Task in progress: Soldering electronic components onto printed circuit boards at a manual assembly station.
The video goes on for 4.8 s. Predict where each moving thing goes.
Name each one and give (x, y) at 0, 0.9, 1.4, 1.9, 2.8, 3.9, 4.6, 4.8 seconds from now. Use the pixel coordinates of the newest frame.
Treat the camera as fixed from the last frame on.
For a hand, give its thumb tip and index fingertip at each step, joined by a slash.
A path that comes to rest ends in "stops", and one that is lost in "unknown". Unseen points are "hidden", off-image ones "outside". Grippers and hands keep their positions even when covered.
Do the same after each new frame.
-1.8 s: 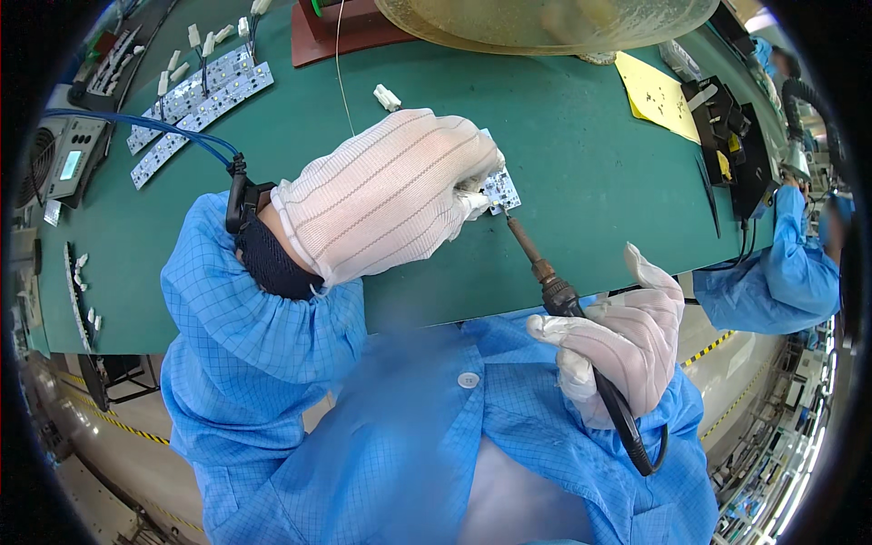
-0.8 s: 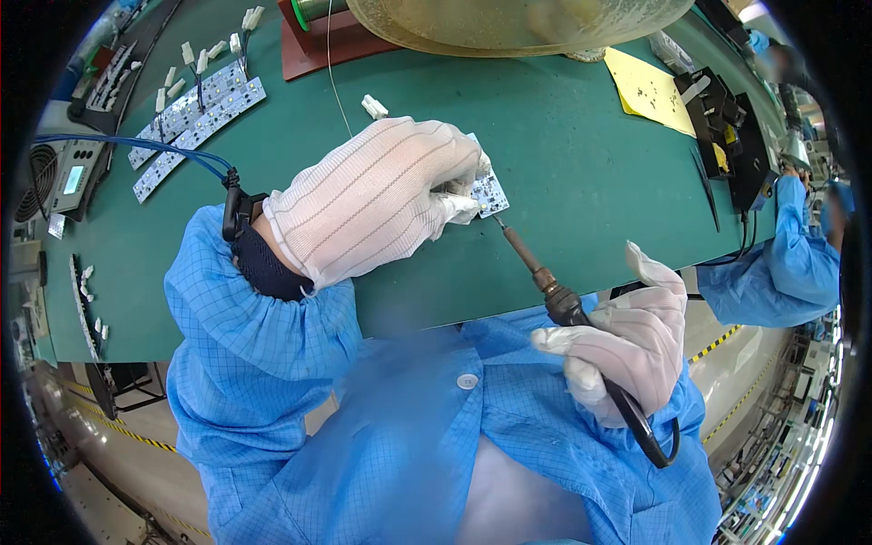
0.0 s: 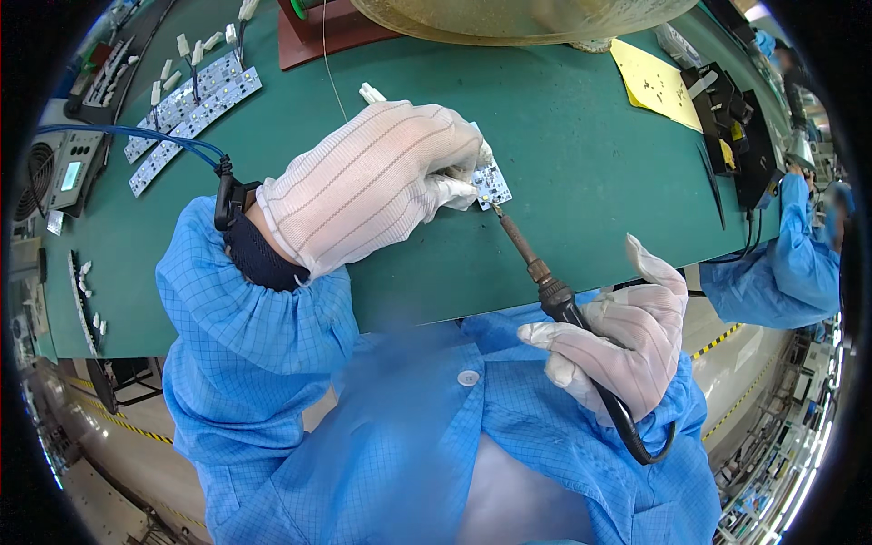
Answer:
soldering iron with black handle: (559, 300) (580, 319) (661, 227) (685, 246) (649, 177) (680, 177) stops
small white circuit board: (488, 180) (485, 183) (489, 178) (474, 93) (514, 197) (559, 223) stops
thin solder wire: (342, 112) (337, 120) (311, 153) stops
left hand: (453, 185)/(441, 178) (456, 184)/(461, 161) (468, 162)/(509, 137) (459, 123)/(433, 83) (559, 257)/(463, 137) (541, 296)/(525, 170) (543, 302)/(524, 177) (546, 305)/(524, 174)
right hand: (535, 379)/(540, 330) (582, 398)/(572, 350) (713, 274)/(666, 251) (712, 344)/(667, 273) (547, 267)/(603, 252) (596, 263)/(669, 247) (592, 266)/(665, 249) (591, 273)/(664, 246)

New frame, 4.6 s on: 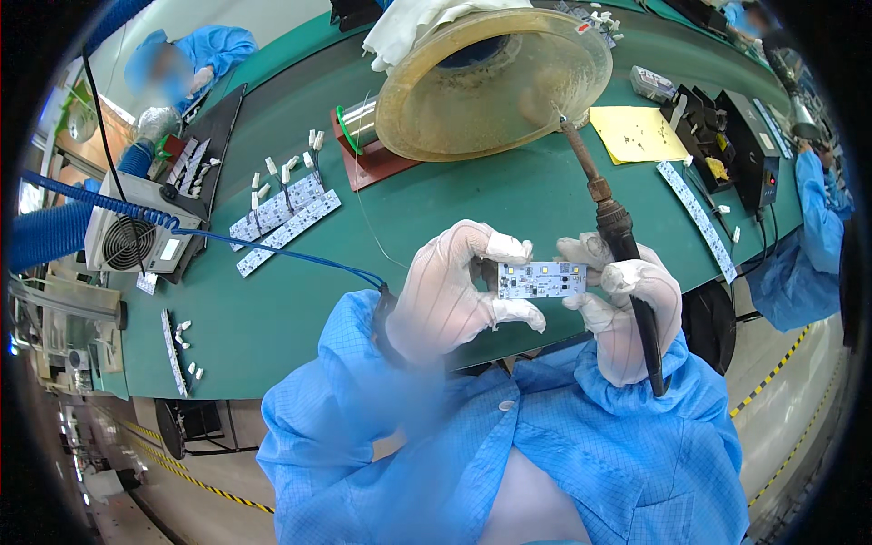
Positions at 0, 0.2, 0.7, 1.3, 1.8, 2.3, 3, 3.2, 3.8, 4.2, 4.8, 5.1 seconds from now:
soldering iron with black handle: (614, 222) (618, 224) (616, 226) (633, 224) (660, 220) (644, 228) (738, 237) (744, 241) (669, 238) (671, 245) (587, 262) (598, 250)
small white circuit board: (542, 279) (544, 279) (540, 281) (542, 272) (479, 218) (350, 69) stops
long white circuit board strip with three plugs: (699, 218) (699, 218) (699, 218) (699, 218) (699, 218) (699, 218) (693, 209) (690, 210) (541, 248) (529, 259) (520, 247) (528, 252)
thin solder wire: (386, 255) (386, 255) (386, 255) (386, 255) (386, 255) (386, 255) (386, 255) (386, 255) (386, 255) (386, 255) (422, 266) (451, 258)
left hand: (542, 334)/(511, 252) (545, 335)/(512, 250) (536, 336)/(508, 253) (542, 312)/(511, 238) (472, 266)/(411, 203) (323, 107)/(264, 108) (316, 166)/(307, 179) (367, 188)/(339, 150) (476, 287)/(445, 180) (443, 254)/(428, 204) (402, 279)/(406, 255) (435, 274)/(427, 262)
right hand: (571, 301)/(612, 275) (572, 307)/(612, 274) (574, 309)/(610, 280) (586, 297)/(627, 276) (646, 268)/(662, 244) (639, 263)/(632, 248) (709, 253)/(719, 244) (710, 257)/(721, 252) (612, 292)/(630, 281) (631, 301)/(625, 251) (553, 337)/(568, 305) (573, 315)/(589, 294)

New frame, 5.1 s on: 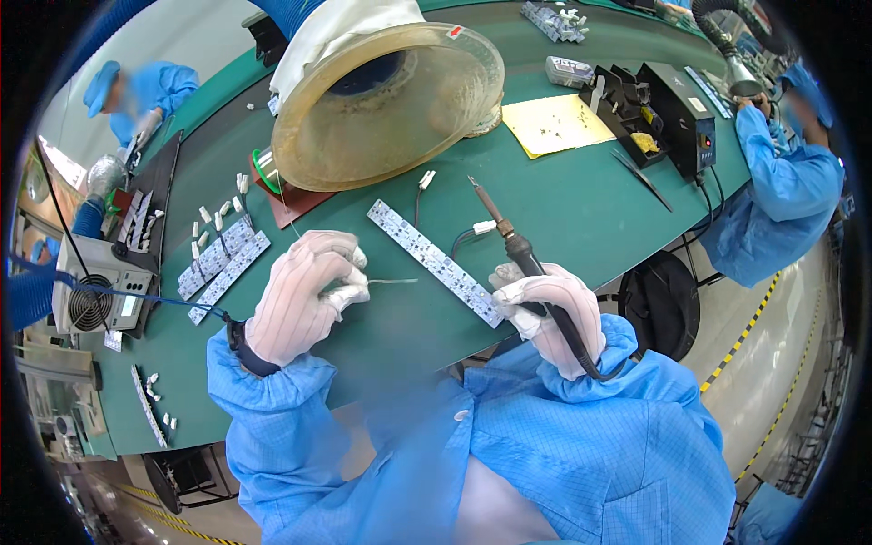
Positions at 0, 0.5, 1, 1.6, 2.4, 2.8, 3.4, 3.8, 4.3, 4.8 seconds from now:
soldering iron with black handle: (519, 249) (535, 244) (615, 185) (565, 198) (556, 208) (579, 122) (561, 194) (554, 194) (558, 196) (628, 127)
thin solder wire: (369, 282) (354, 251) (326, 232) (326, 223) (331, 226) (334, 226) (320, 227) (321, 227) (324, 224) (337, 225)
left hand: (362, 299)/(352, 289) (425, 305)/(428, 292) (405, 254)/(401, 246) (414, 218)/(404, 215) (415, 222)/(405, 220) (423, 222)/(416, 218) (416, 222)/(404, 218) (417, 222)/(405, 219) (417, 221)/(408, 217) (415, 233)/(404, 235)
right hand: (505, 317)/(515, 294) (521, 296)/(517, 283) (640, 209)/(624, 184) (597, 182)/(571, 177) (593, 178)/(565, 179) (565, 112)/(553, 109) (599, 158)/(582, 150) (594, 154)/(564, 166) (599, 159)/(580, 159) (665, 105)/(642, 112)

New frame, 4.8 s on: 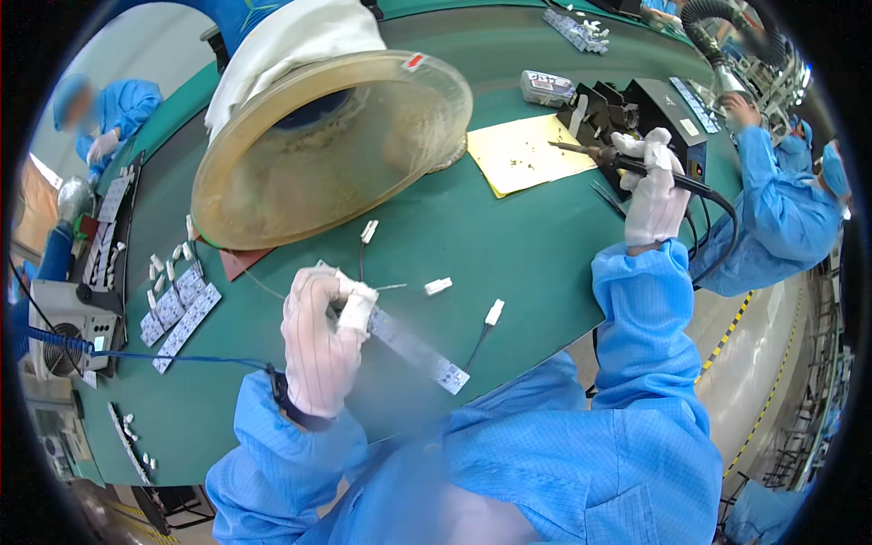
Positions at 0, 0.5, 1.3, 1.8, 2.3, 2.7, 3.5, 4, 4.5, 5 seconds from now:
soldering iron with black handle: (610, 158) (595, 165) (590, 166) (589, 165) (587, 165) (590, 165) (518, 402) (487, 410) stops
thin solder wire: (278, 294) (293, 299) (291, 300) (291, 300) (291, 300) (291, 299) (266, 310) (306, 318) stops
left hand: (363, 296)/(352, 298) (366, 302)/(360, 308) (378, 313)/(370, 310) (379, 314)/(372, 311) (380, 315)/(372, 312) (379, 314)/(371, 311) (382, 331)/(363, 325) (405, 357)/(382, 351) stops
right hand: (656, 135)/(627, 140) (631, 141)/(607, 153) (620, 138)/(594, 153) (616, 140)/(595, 156) (614, 142)/(595, 156) (623, 141)/(599, 155) (572, 458)/(525, 423) (493, 480)/(488, 428) (493, 473)/(486, 427) (482, 470)/(480, 424)

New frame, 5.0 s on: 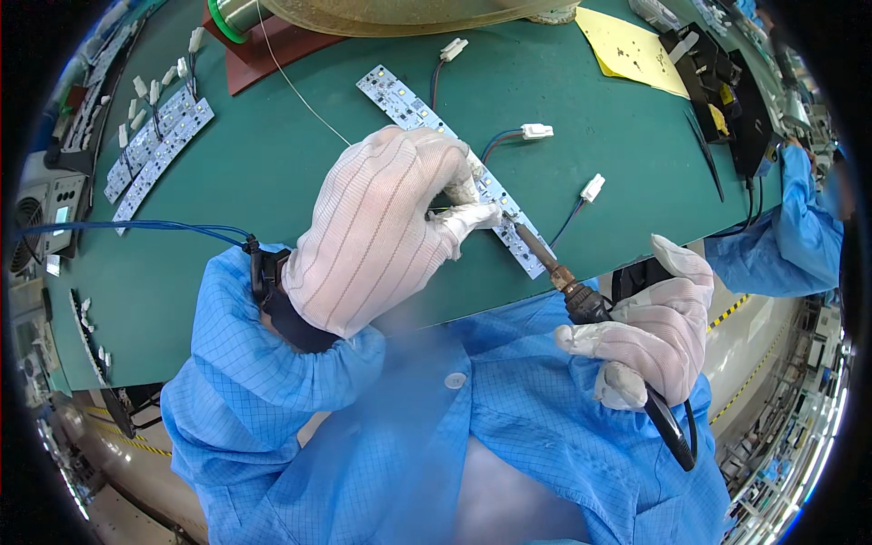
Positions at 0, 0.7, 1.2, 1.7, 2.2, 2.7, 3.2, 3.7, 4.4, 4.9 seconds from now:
soldering iron with black handle: (586, 305) (592, 294) (593, 298) (589, 294) (590, 294) (652, 254) (703, 96) (602, 297) (592, 295) (640, 267)
thin solder wire: (341, 136) (346, 133) (348, 134) (345, 136) (348, 136) (319, 120) (330, 113) (345, 126) (346, 129) (330, 124)
left hand: (469, 217)/(448, 194) (477, 217)/(457, 193) (482, 227)/(460, 197) (479, 226)/(457, 196) (481, 225)/(454, 195) (467, 189)/(445, 162) (469, 207)/(446, 192) (471, 220)/(450, 210) (472, 220)/(451, 210) (467, 194)/(451, 171)
right hand: (579, 394)/(573, 327) (577, 375)/(579, 307) (584, 393)/(577, 317) (587, 391)/(580, 315) (592, 389)/(581, 319) (704, 290)/(650, 275) (706, 112)/(694, 82) (645, 407)/(600, 317) (624, 400)/(586, 313) (707, 320)/(648, 288)

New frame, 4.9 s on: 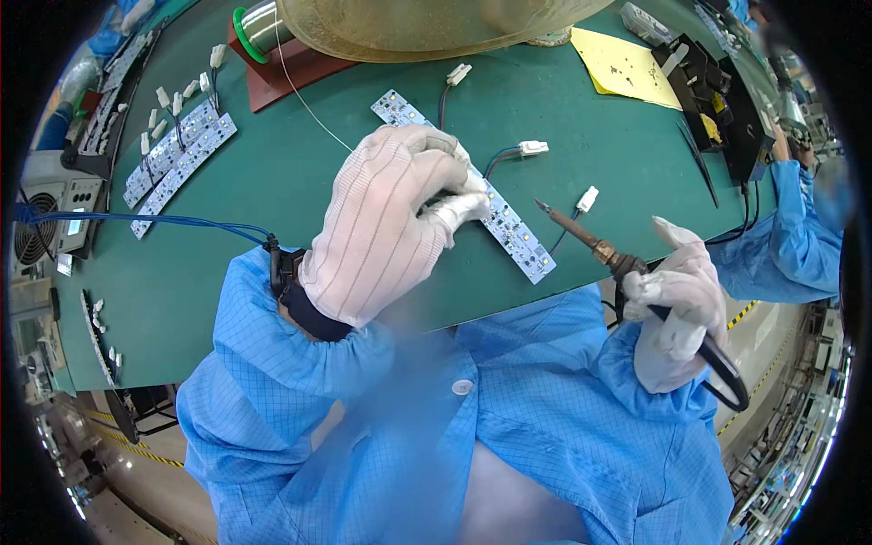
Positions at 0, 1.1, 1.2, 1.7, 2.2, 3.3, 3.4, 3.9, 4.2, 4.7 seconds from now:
soldering iron with black handle: (629, 270) (669, 175) (685, 176) (675, 135) (688, 131) (699, 142) (699, 142) (699, 141) (695, 142) (689, 147)
long white circuit board strip with three plugs: (476, 185) (538, 175) (543, 176) (502, 139) (527, 155) (529, 157) (530, 156) (528, 162) (528, 160) (552, 128)
thin solder wire: (346, 144) (370, 151) stops
left hand: (470, 208)/(455, 187) (393, 193)/(385, 96) (405, 202)/(399, 116) (401, 207)/(342, 92) (434, 253)/(379, 118) (396, 233)/(330, 98) (396, 232)/(329, 98) (394, 237)/(324, 112) (391, 182)/(361, 124) (457, 176)/(422, 105)
right hand: (695, 315)/(639, 289) (621, 225)/(662, 209) (627, 225)/(679, 211) (616, 184)/(674, 174) (642, 190)/(708, 159) (661, 225)/(719, 181) (659, 225)/(719, 182) (655, 210)/(720, 178) (685, 207)/(706, 171) (683, 169)/(680, 131)

